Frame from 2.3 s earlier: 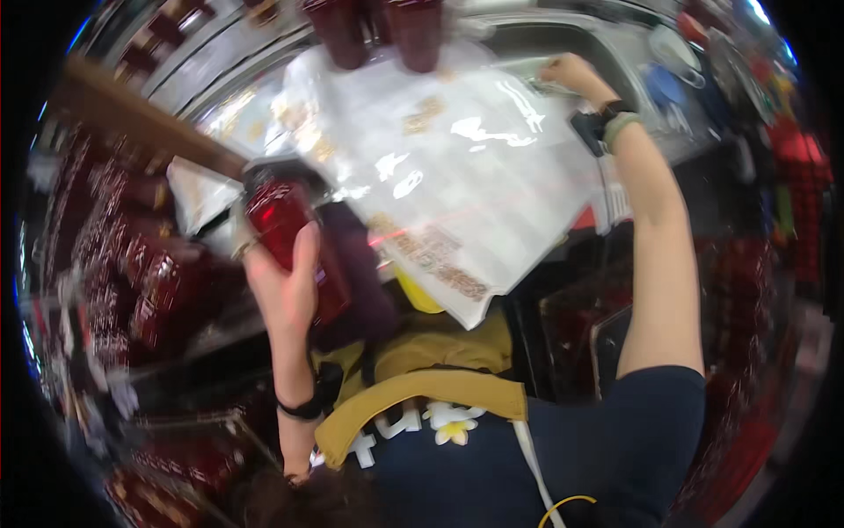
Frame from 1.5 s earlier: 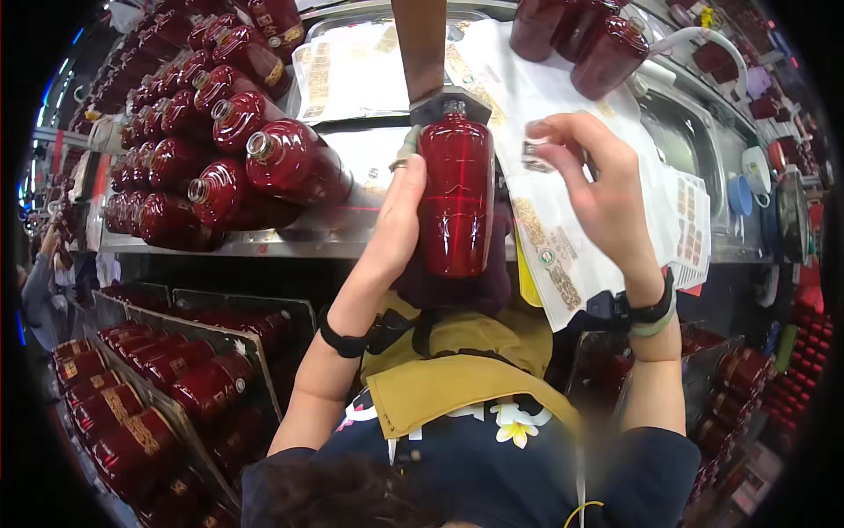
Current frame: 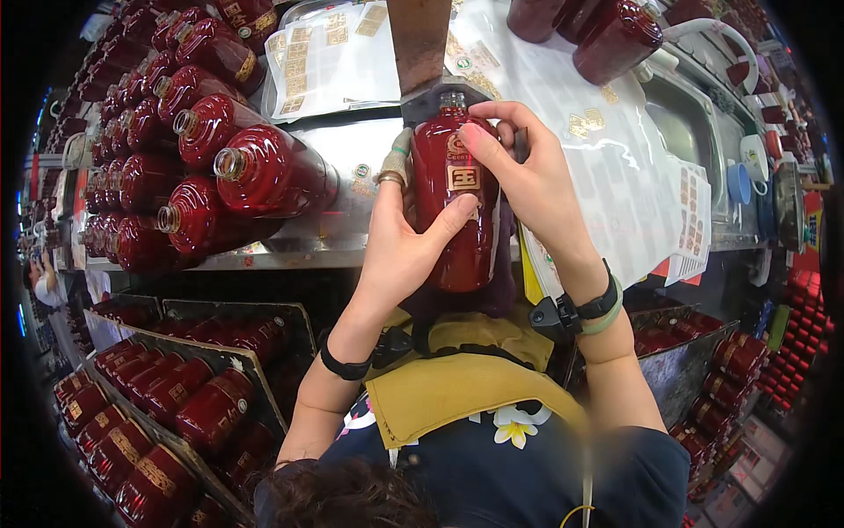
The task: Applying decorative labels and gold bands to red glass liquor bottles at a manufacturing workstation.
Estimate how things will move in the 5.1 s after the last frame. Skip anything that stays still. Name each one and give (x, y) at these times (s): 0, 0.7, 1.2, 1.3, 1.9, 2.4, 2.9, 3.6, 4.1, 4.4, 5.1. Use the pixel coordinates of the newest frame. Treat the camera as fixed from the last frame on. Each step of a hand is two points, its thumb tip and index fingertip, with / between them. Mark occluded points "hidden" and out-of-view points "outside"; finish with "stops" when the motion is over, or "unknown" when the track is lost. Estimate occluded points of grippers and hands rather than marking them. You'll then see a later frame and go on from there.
green squeegee with black grip: (520, 143) (527, 182) (525, 182) (526, 182) (461, 145) (528, 106) (526, 193) (445, 191) (561, 143) (542, 134) (572, 106)
left hand: (471, 198)/(426, 139) (443, 170)/(421, 130) unknown
right hand: (462, 135)/(471, 119) (474, 169)/(488, 126) (472, 174)/(486, 128) (471, 172)/(488, 127) (492, 147)/(459, 126) (533, 83)/(513, 71) (473, 201)/(496, 137) (461, 195)/(449, 173) (566, 144)/(578, 125) (551, 136)/(557, 116) (579, 93)/(580, 67)

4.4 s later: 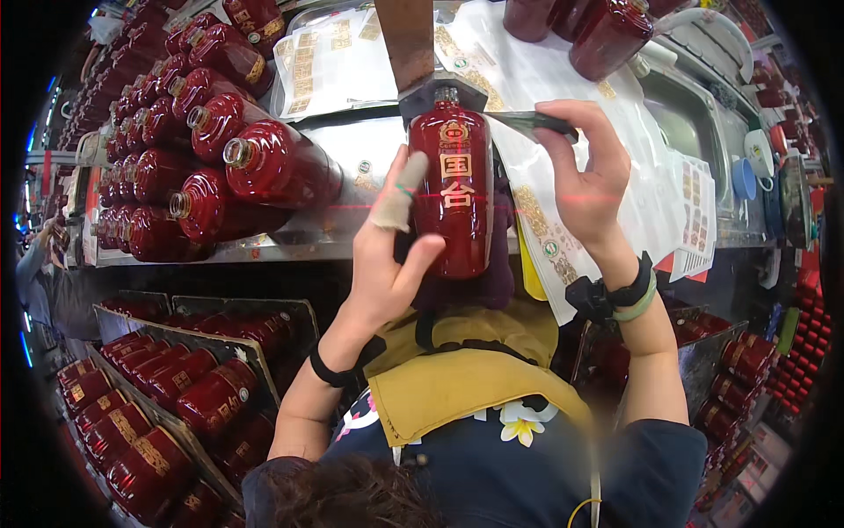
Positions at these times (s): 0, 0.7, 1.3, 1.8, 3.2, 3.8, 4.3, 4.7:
gold Chinese character decal: (455, 165) (458, 167) (457, 165) (452, 167) (444, 168) (431, 174) (453, 161) (459, 153)
gold band decal with green seal: hidden hidden hidden hidden (614, 171) (620, 164) (648, 137) (633, 123)
green squeegee with black grip: (531, 124) (555, 93) (441, 99) (428, 252) hidden hidden hidden (698, 127)
left hand: (443, 234)/(418, 161) (476, 197)/(467, 118) (295, 192)/(373, 122) (327, 181)/(395, 134) (401, 189)/(393, 139) (387, 171)/(390, 136) (470, 193)/(412, 127) (625, 144)/(614, 80)
right hand: (541, 126)/(544, 106) (561, 81)/(560, 56) (466, 124)/(450, 111) (464, 269)/(453, 265) (651, 147)/(641, 137) (650, 124)/(644, 117) (668, 122)/(676, 122) (659, 112)/(671, 125)

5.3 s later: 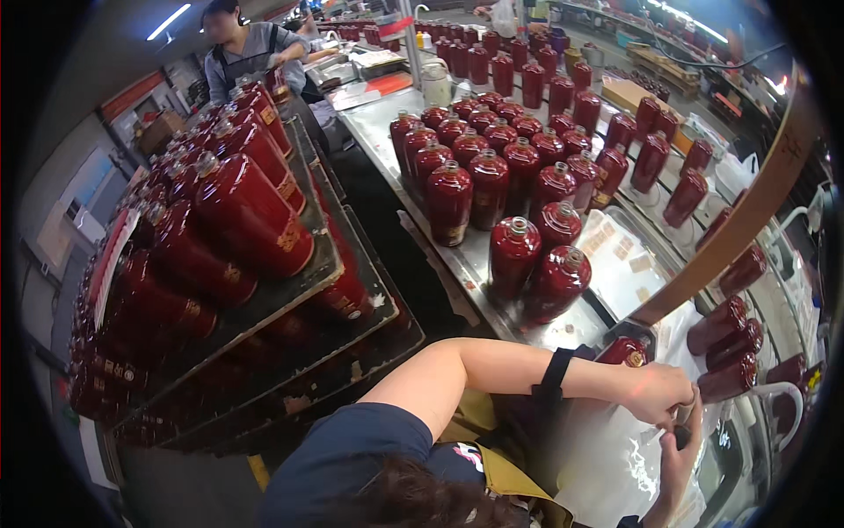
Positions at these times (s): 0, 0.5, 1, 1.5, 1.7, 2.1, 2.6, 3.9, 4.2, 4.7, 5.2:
red glass liquor bottle: (617, 359) (617, 359) (617, 359) (617, 359) (617, 359) (617, 359) (617, 359) (617, 359) (617, 359) (617, 359) (636, 376)
gold band decal with green seal: (669, 399) (641, 380) (587, 411) (586, 399) stops
green squeegee with black grip: (682, 434) (655, 443) (621, 450) (613, 437) (613, 434) (612, 435) (611, 436) (611, 436) (612, 435) (613, 434) (629, 395)
left hand: (662, 425)/(668, 412) (626, 366)/(638, 347) (571, 385)/(588, 364) (572, 367)/(584, 357) (573, 361)/(579, 355) (573, 379)/(581, 356) (574, 379)/(583, 356) (571, 377)/(580, 355) (573, 379)/(577, 359) (571, 377)/(578, 355) (579, 410)/(594, 348)
right hand: (668, 433)/(690, 393) (648, 400)/(649, 411) (600, 433)/(601, 440) (598, 415)/(598, 420) (599, 415)/(596, 420) (600, 414)/(596, 418) (599, 415)/(596, 420) (598, 416)/(596, 420) (598, 415)/(596, 419) (596, 414)/(597, 418) (640, 408)/(645, 389)

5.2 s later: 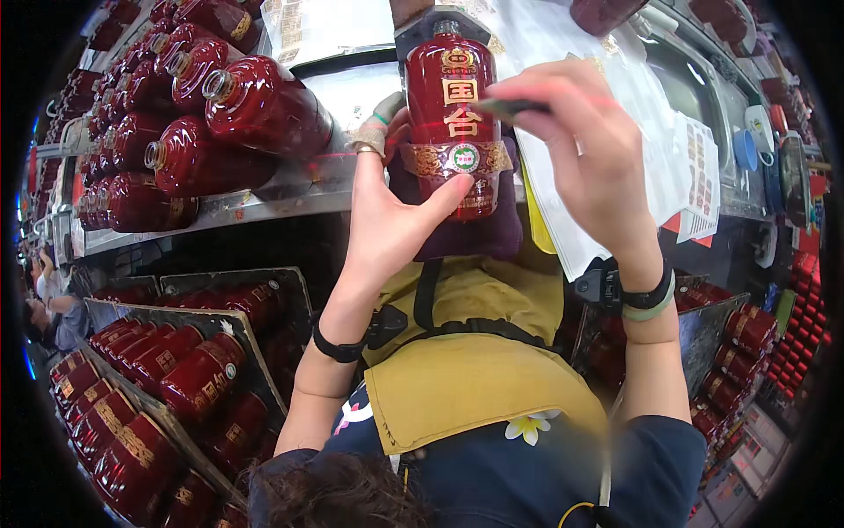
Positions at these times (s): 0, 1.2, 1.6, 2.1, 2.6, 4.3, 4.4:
red glass liquor bottle: (452, 124) (454, 122) (453, 126) (458, 121) (462, 124) (473, 124) (472, 124)
gold Chinese character decal: (459, 91) (461, 87) (460, 92) (464, 87) (470, 92) (480, 88) (479, 90)
green squeegee with black grip: (508, 108) (535, 159) (534, 163) (466, 223) (540, 170) (518, 186) (519, 187)
left hand: (469, 182)/(399, 101) (449, 179)/(409, 104) (450, 190)/(408, 108) (414, 150)/(402, 103) (389, 142)/(394, 131) (478, 224)/(411, 139) (489, 237)/(420, 146)
right hand: (543, 109)/(522, 82) (480, 182)/(497, 112) (482, 185)/(499, 116) (475, 266)/(458, 255) (472, 206)/(512, 113) (463, 214)/(513, 111) (460, 207)/(510, 113)

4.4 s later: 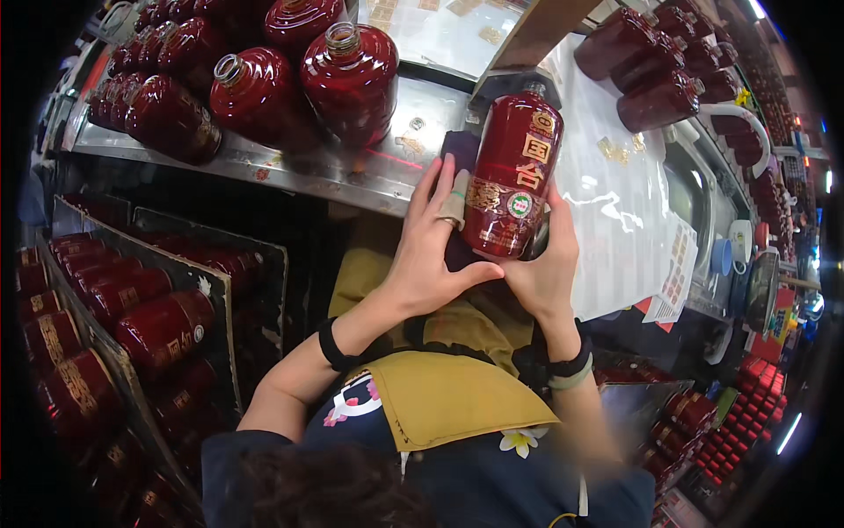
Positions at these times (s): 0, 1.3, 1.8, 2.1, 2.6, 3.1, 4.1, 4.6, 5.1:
red glass liquor bottle: (514, 174) (503, 170) (504, 170) (504, 167) (499, 166) (503, 171) stops
gold Chinese character decal: (535, 149) hidden hidden hidden hidden (507, 142) (520, 138) stops
gold band decal with green seal: (513, 203) (489, 198) (490, 199) (490, 198) (489, 195) (491, 199) (500, 194) stops
green squeegee with black grip: (538, 240) (550, 222) (554, 225) (565, 209) (543, 170) (492, 261) (572, 231) (539, 221) (523, 251)
left hand: (502, 275)/(467, 177) (469, 238)/(472, 172) (481, 257)/(505, 194) (492, 252)/(534, 206) (473, 226)/(465, 146) (482, 236)/(471, 142) (508, 230)/(477, 138) (486, 222)/(478, 144) (493, 206)/(483, 140)
right hand: (481, 242)/(551, 176) (510, 207)/(534, 173) (534, 203)/(538, 174) (575, 201)/(583, 172) (552, 186)/(554, 173) (515, 263)/(512, 254) (566, 233)/(584, 225) (537, 251)/(533, 243) (523, 261)/(537, 242)

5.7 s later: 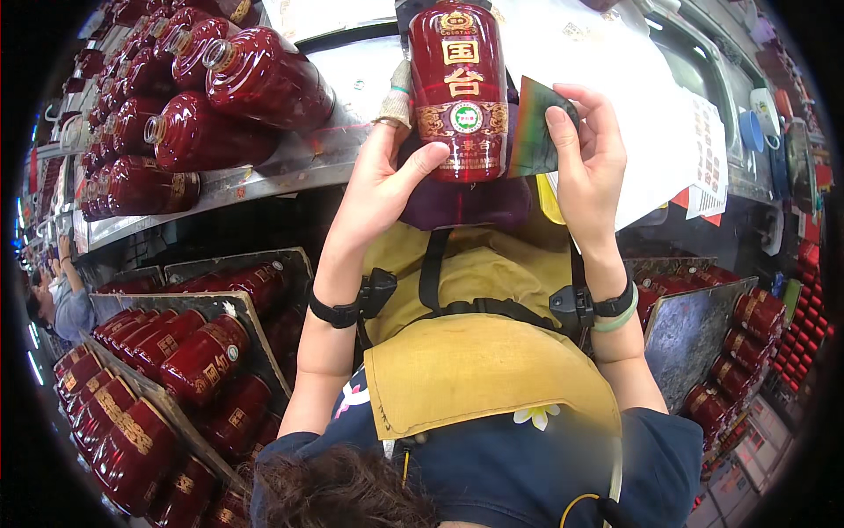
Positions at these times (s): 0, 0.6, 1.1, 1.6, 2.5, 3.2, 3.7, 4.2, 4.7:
gold Chinese character decal: (460, 53) (460, 52) (489, 53) hidden hidden hidden (464, 53) (465, 52) (456, 53)
green squeegee with black grip: (539, 127) (530, 137) (507, 147) (507, 139) (474, 61) (446, 121) (503, 74) (551, 124) (468, 217)
left hand: (442, 142)/(420, 88) (439, 151)/(414, 81) (467, 164)/(432, 93) (466, 169)/(452, 117) (474, 176)/(421, 96) (471, 174)/(417, 102) (453, 171)/(404, 95) (460, 184)/(464, 132) (435, 172)/(434, 143)
right hand: (551, 110)/(556, 91) (538, 120)/(543, 98) (515, 129)/(526, 108) (509, 118)/(519, 100) (510, 90)/(493, 67) (488, 141)/(472, 135) (507, 90)/(494, 73) (547, 128)/(562, 108) (501, 206)/(500, 205)

